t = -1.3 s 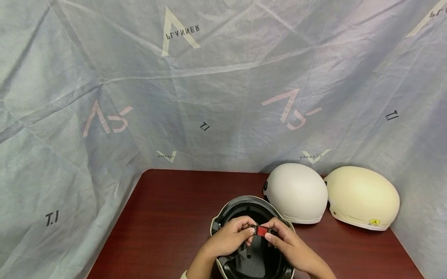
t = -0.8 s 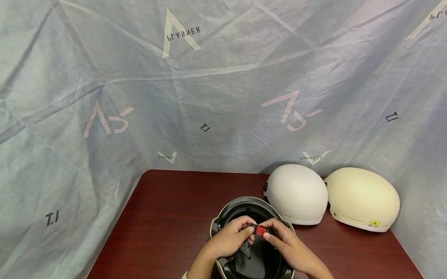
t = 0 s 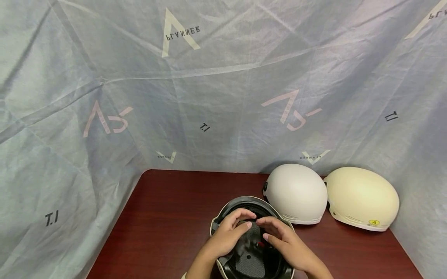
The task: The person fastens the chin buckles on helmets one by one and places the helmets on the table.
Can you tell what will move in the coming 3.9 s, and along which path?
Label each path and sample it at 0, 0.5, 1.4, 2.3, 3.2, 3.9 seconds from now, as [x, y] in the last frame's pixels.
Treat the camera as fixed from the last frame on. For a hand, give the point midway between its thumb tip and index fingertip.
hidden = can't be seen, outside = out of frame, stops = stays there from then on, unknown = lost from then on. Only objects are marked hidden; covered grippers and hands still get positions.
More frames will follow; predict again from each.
cream helmet with chin buckle: [252, 240] [252, 240] [252, 240] [250, 237] [242, 234] [243, 234]
left hand: [256, 219] [255, 220] [242, 223] [228, 218] [219, 214] [228, 213]
right hand: [264, 228] [263, 232] [262, 233] [269, 231] [255, 249] [248, 258]

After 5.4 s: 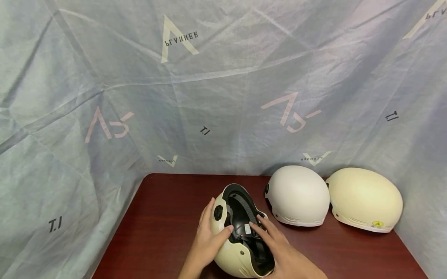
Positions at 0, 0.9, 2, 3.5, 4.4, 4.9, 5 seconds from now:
cream helmet with chin buckle: [242, 232] [238, 228] [238, 230] [235, 230] [235, 228] stops
left hand: [226, 210] [226, 206] [225, 207] [224, 206] [215, 199] stops
right hand: [254, 251] [256, 244] [259, 250] [239, 245] [243, 245] stops

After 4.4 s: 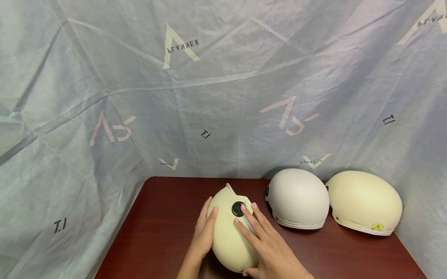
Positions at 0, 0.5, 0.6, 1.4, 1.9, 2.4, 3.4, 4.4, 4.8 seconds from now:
cream helmet with chin buckle: [235, 229] [235, 228] [235, 227] [239, 222] [240, 223] [239, 223] [242, 221] stops
left hand: [216, 201] [217, 199] [218, 199] [230, 217] [232, 216] [237, 216] [240, 218] [242, 215] [241, 219]
right hand: [243, 246] [244, 246] [246, 246] [253, 241] [247, 242] [248, 243] [252, 237] [247, 242] [247, 242]

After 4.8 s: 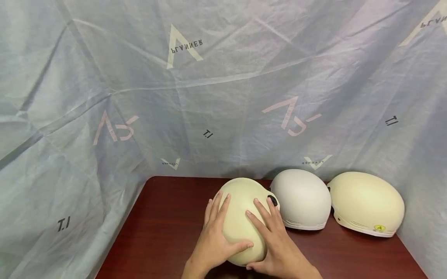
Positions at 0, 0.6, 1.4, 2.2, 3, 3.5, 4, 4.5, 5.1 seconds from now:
cream helmet with chin buckle: [245, 222] [242, 227] [241, 235] [242, 235] [241, 233] [241, 233] [241, 227] [241, 210] [240, 201]
left hand: [243, 219] [246, 219] [249, 215] [249, 213] [247, 223] [247, 229] [244, 234] [241, 216] [238, 207]
right hand: [249, 242] [253, 237] [256, 230] [248, 234] [245, 237] [249, 237] [253, 234] [250, 217] [247, 208]

